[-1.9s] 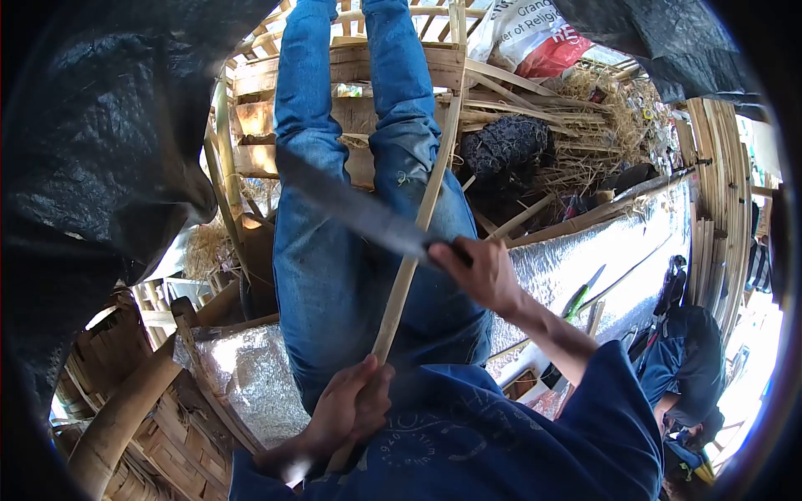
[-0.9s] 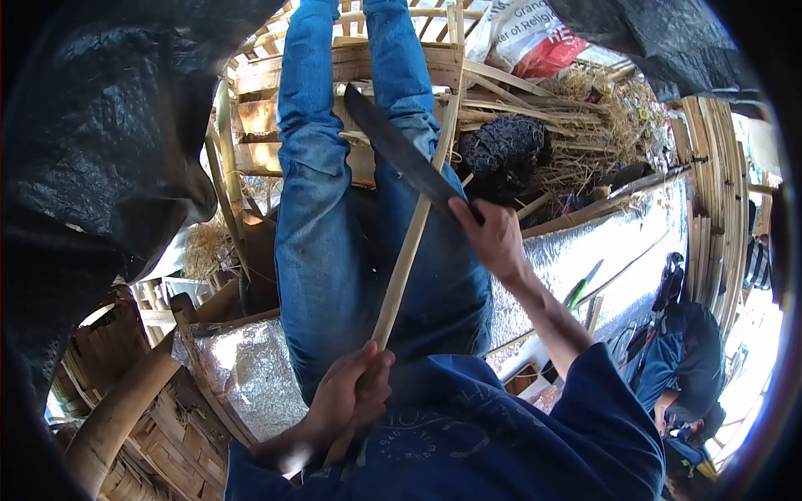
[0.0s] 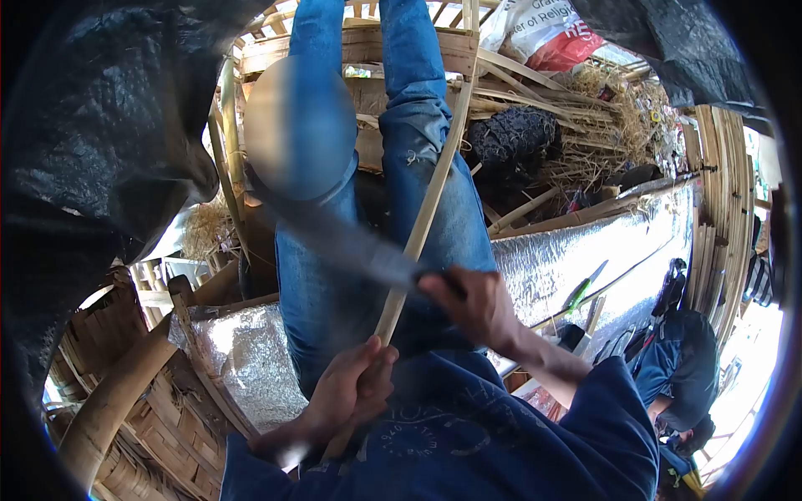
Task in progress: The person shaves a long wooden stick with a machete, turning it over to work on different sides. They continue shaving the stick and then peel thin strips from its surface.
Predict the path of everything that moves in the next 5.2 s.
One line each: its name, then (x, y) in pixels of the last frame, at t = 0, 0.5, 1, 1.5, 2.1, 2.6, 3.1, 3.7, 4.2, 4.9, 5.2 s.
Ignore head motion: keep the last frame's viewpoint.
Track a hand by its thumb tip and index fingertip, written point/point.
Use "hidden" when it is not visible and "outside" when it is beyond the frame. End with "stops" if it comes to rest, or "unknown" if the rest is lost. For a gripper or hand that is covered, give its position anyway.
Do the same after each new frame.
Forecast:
machete with a long dark blade: (370, 257) (348, 253) (470, 121) (467, 117) (475, 112) (473, 115) (451, 108) (414, 145) (430, 146) (412, 246) (410, 261)
long thin wooden stick: (411, 254) (404, 254) (423, 241) (410, 236) (404, 247) (409, 243) (416, 239) (411, 254) (415, 255) (405, 273) (400, 291)
left hand: (372, 333)/(393, 361) (372, 342)/(391, 356) (378, 342)/(396, 331) (362, 336)/(378, 347) (354, 365)/(366, 372) (363, 357)/(374, 358) (371, 355)/(387, 356) stops
right hand: (432, 273)/(453, 278) (420, 266)/(444, 276) (492, 144)/(504, 176) (491, 141)/(496, 170) (501, 146)/(498, 167) (494, 131)/(495, 160) (470, 127)/(476, 160) (456, 172)/(469, 195) (468, 183)/(480, 211) (469, 288)/(475, 303) (468, 310)/(474, 321)

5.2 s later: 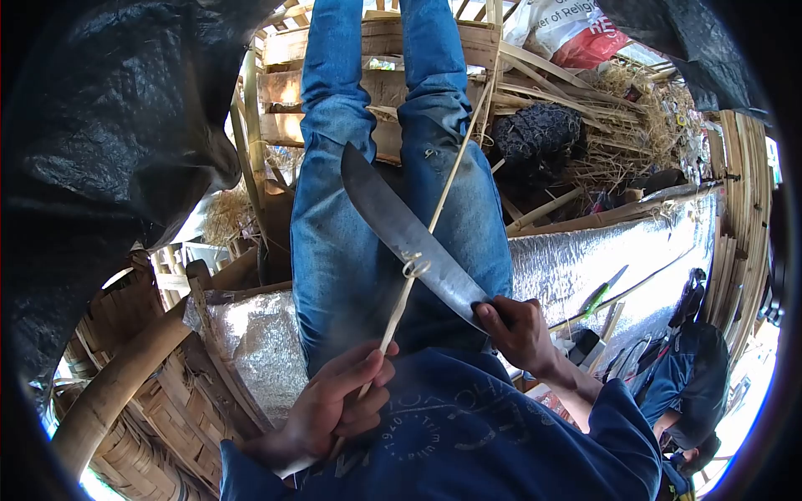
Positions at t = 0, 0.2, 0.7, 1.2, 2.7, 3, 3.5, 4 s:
machete with a long dark blade: (424, 254) (416, 273) (420, 282) (465, 166) (459, 145) (474, 144) (410, 182) (520, 142)
long thin wooden stick: (409, 283) (401, 289) (401, 300) (408, 203) (328, 151) (334, 157) (334, 155) (366, 205)
left hand: (374, 349)/(396, 351) (370, 342)/(393, 355) (360, 367)/(384, 379) (375, 235)/(388, 269) (302, 179)/(297, 179) (310, 181)/(301, 185) (310, 181)/(303, 184) (301, 255)/(293, 252)
right hand: (480, 307)/(485, 319) (477, 324)/(481, 330) (481, 332)/(491, 343) (506, 227)/(511, 251) (475, 164)/(467, 170) (474, 171)/(470, 182) (431, 225)/(438, 220) (537, 162)/(522, 187)

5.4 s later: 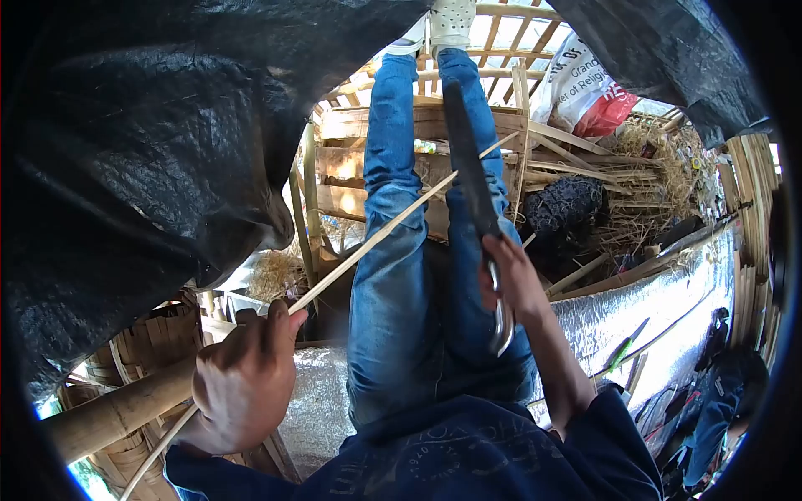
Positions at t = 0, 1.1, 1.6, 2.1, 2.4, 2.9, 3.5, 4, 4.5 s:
machete with a long dark blade: (480, 207) (419, 236) (452, 215) (467, 212) (474, 208) (397, 246) (439, 220) (412, 231) (433, 217)
long thin wooden stick: (345, 266) (337, 285) (333, 291) (337, 269) (331, 279) (322, 272) hidden hidden (314, 285)
left hand: (298, 312)/(271, 303) (303, 327)/(281, 323) (300, 331)/(281, 330) (292, 319)/(274, 319) (294, 321)/(274, 323) (292, 312)/(271, 312) unknown
right hand: (490, 241)/(480, 244) (458, 285)/(450, 293) (461, 259)/(457, 273) (475, 264)/(473, 275) (470, 254)/(463, 256) (439, 298)/(429, 292) (437, 286)/(437, 292) (436, 291)/(432, 300) (440, 272)/(438, 283)

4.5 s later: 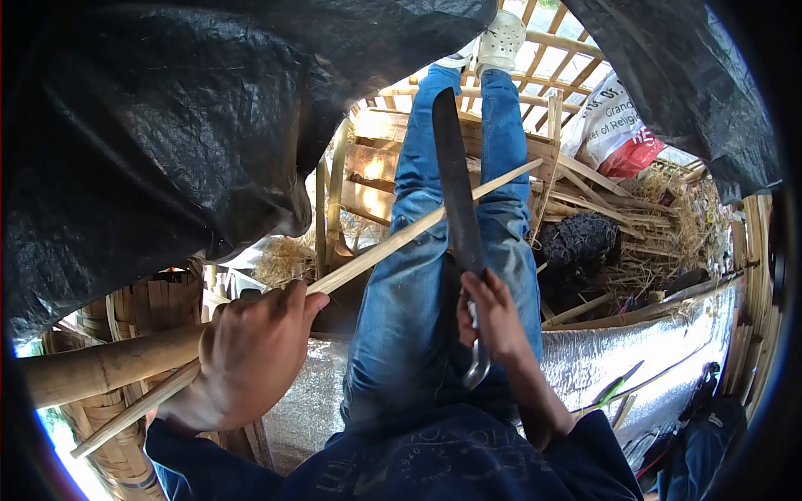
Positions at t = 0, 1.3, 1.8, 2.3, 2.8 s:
machete with a long dark blade: (464, 229) (420, 253) (453, 243) (427, 248) (553, 264)
long thin wooden stick: (343, 274) (336, 272) (335, 280) (326, 279) (342, 222)
left hand: (314, 303)/(292, 303) (305, 297)/(288, 304) (306, 303)/(286, 312) (310, 296)/(285, 306) (289, 254)/(255, 259)
right hand: (462, 283)/(457, 293) (437, 305)/(434, 316) (452, 288)/(449, 303) (445, 295)/(442, 305) (553, 290)/(551, 301)

